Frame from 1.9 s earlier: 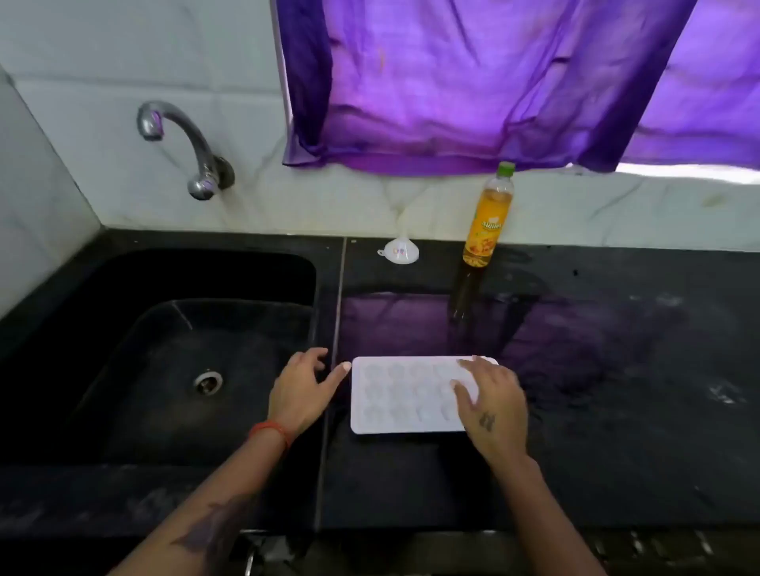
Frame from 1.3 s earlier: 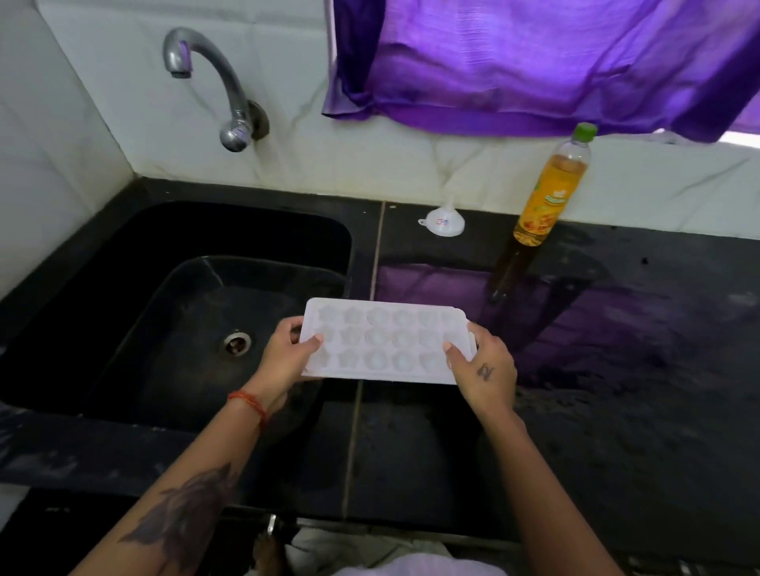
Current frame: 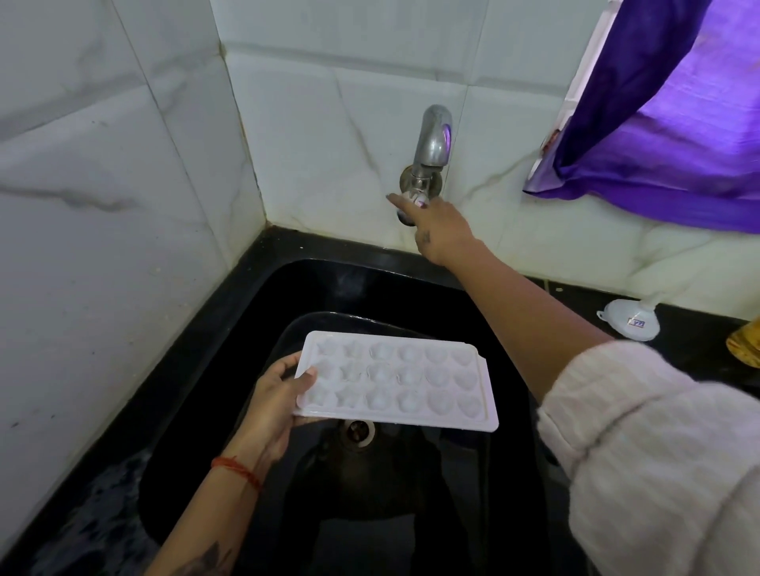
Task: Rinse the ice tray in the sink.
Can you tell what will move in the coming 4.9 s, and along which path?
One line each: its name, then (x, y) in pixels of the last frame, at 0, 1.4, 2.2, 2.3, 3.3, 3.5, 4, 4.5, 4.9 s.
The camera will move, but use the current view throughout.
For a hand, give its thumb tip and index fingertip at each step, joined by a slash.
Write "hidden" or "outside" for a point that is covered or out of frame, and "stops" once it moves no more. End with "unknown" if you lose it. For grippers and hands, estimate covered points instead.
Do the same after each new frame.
white ice cube tray: (395, 380) (406, 321) (391, 332) (366, 330) (429, 308) (368, 323) (446, 342) (422, 333) (360, 315)
left hand: (316, 367)/(314, 354) (342, 365)/(351, 357) (317, 312)/(319, 299) (286, 321)/(289, 308) (342, 288)/(365, 287) (253, 307)/(297, 316) (379, 320)/(394, 306) (344, 332)/(348, 301) (295, 342)/(290, 319)
right hand: (424, 232)/(395, 197) (448, 308)/(467, 259) (455, 374)/(474, 339) (432, 355)/(453, 316) (513, 310)/(514, 308) (484, 294)/(458, 305) (524, 369)/(525, 341) (506, 354)/(518, 319) (431, 300)/(432, 259)

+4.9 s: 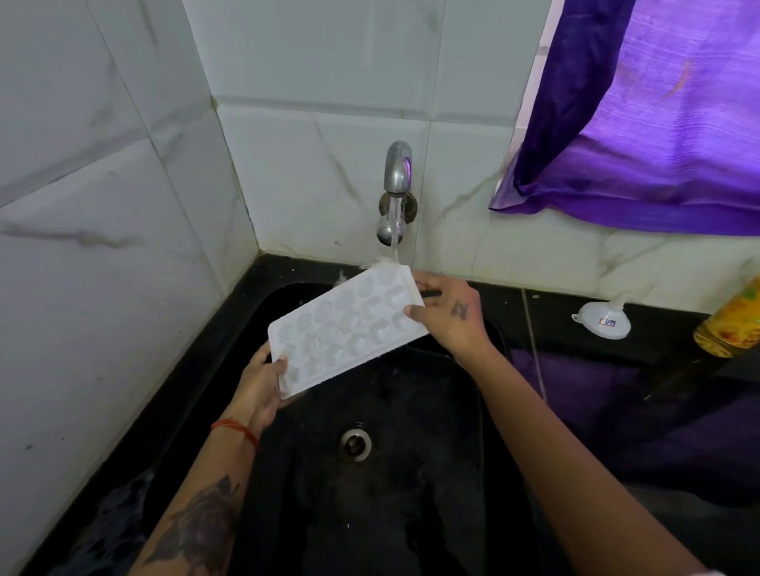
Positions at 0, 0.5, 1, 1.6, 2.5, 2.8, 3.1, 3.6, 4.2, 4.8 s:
white ice cube tray: (347, 329) (427, 312) (380, 327) (355, 341) (391, 341) (416, 340) (430, 348) (437, 367) (437, 369) (418, 385)
left hand: (288, 359)/(283, 339) (357, 330)/(362, 322) (313, 310)/(316, 294) (282, 337)/(288, 326) (315, 354)/(322, 344) (370, 385)/(377, 381) (374, 405)/(383, 392) (366, 408)/(342, 368) (358, 406)/(311, 349) (357, 424)/(298, 358)
right hand: (408, 310)/(407, 273) (496, 305)/(500, 278) (449, 345)/(460, 326) (371, 210)/(398, 234) (446, 334)/(451, 316) (458, 311)/(458, 289) (484, 332)/(486, 314) (524, 370)/(531, 356) (562, 380)/(532, 349) (533, 396)/(504, 365)

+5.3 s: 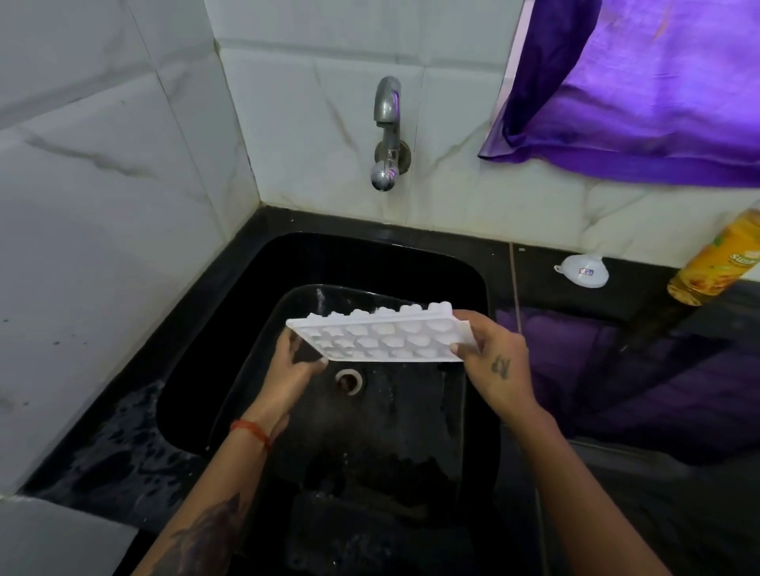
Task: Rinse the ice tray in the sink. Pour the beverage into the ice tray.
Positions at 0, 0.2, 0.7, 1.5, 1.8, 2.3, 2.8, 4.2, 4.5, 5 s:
white ice cube tray: (384, 335) (401, 332) (637, 418) (681, 476) stops
orange drink bottle: (720, 260) (720, 260) (720, 260) (720, 260) (720, 260) (746, 271) outside outside outside outside
left hand: (328, 358)/(309, 317) (331, 342)/(315, 312) (545, 406)/(542, 381) (674, 378)/(650, 335) (659, 396)/(625, 336) (659, 393)/(625, 337) (735, 394)/(706, 336) outside outside outside
right hand: (453, 347)/(445, 312) (474, 340)/(486, 313) (719, 439)/(713, 413) outside (728, 251)/outside (732, 265)/outside outside outside outside outside

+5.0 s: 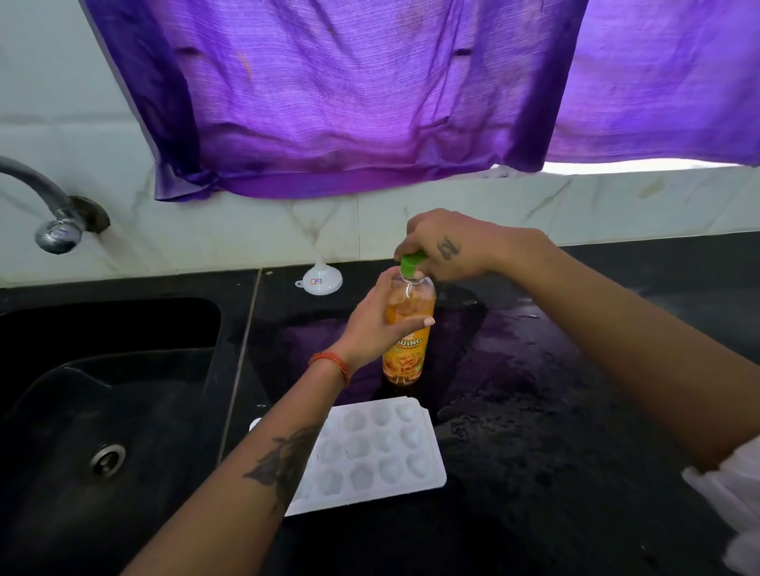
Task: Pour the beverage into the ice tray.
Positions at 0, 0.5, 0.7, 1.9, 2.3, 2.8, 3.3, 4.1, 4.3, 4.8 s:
green bottle cap: (412, 261) (414, 262) (409, 263) (410, 265) (414, 262) (456, 258) hidden hidden hidden (449, 392)
small white funnel: (322, 278) (322, 278) (322, 278) (322, 278) (322, 278) (322, 278) (322, 278) (325, 281) (329, 280) (317, 366)
left hand: (435, 319)/(410, 271) (434, 319)/(411, 271) (432, 319)/(409, 270) (431, 319)/(408, 272) (431, 321)/(409, 270) (429, 325)/(396, 266) (386, 359)/(382, 325) (319, 264)/(322, 259) (309, 269)/(313, 265) (288, 379)/(300, 373)
right hand: (408, 264)/(393, 251) (401, 270)/(400, 249) (401, 267)/(408, 262) (405, 269)/(395, 266) (404, 284)/(382, 245) (447, 279)/(442, 249) (427, 390)/(435, 344) (376, 323)/(417, 283) (375, 326)/(416, 282) (367, 365)/(387, 353)

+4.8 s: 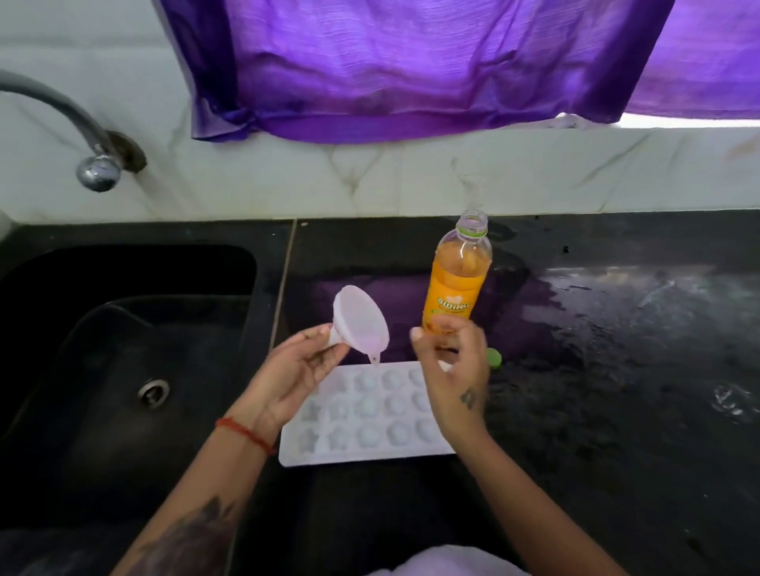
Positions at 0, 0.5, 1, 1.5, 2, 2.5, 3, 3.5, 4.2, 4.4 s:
orange drink bottle: (456, 283) (456, 283) (456, 283) (456, 280) (416, 288) (398, 311) (392, 310) (392, 315) (426, 320) (431, 323)
small white funnel: (359, 322) (346, 355) (313, 358) (298, 362) (299, 371) (296, 370) (298, 369) (296, 367) (324, 360) (327, 361)
left hand: (330, 333)/(341, 328) (304, 340)/(318, 360) (279, 365)/(283, 369) (266, 364)/(266, 365) (267, 373)/(267, 373) (264, 373)/(264, 373) (264, 375)/(265, 372) (261, 373)/(263, 371) (290, 362)/(291, 361) (292, 361)/(293, 360)
right hand: (415, 326)/(435, 315) (377, 355)/(375, 349) (402, 325)/(419, 318) (420, 290)/(481, 246) (396, 308)/(418, 253) (378, 333)/(376, 283) (377, 330)/(364, 285) (374, 336)/(364, 286) (408, 340)/(400, 288) (416, 338)/(402, 292)

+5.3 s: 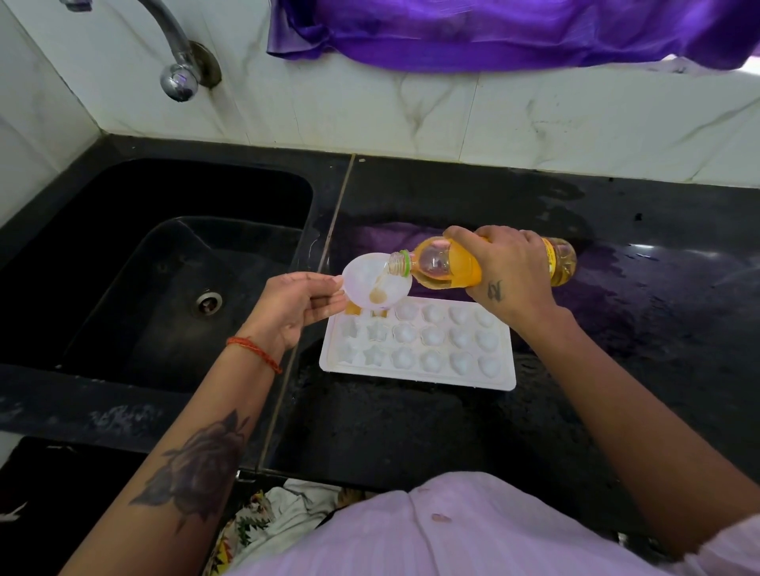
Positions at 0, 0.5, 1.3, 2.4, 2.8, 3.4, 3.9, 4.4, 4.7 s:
orange drink bottle: (480, 262) (497, 265) (520, 271) (520, 272) (517, 270) (552, 280) (546, 280) (571, 290) (589, 294)
small white funnel: (376, 281) (395, 272) (408, 280) (409, 281) (410, 276) (438, 283) (436, 284) (462, 281) (470, 285)
left hand: (340, 284)/(341, 283) (358, 274)/(358, 273) (373, 282)/(374, 281) (373, 282)/(373, 281) (373, 277)/(373, 277) (401, 281)/(403, 282) (399, 283)/(401, 283) (423, 280)/(425, 278) (433, 284)/(434, 283)
right hand: (463, 276)/(453, 228) (476, 288)/(480, 231) (500, 284)/(494, 235) (500, 283)/(492, 234) (496, 288)/(494, 234) (532, 293)/(526, 239) (528, 294)/(523, 239) (537, 308)/(551, 247) (558, 306)/(565, 251)

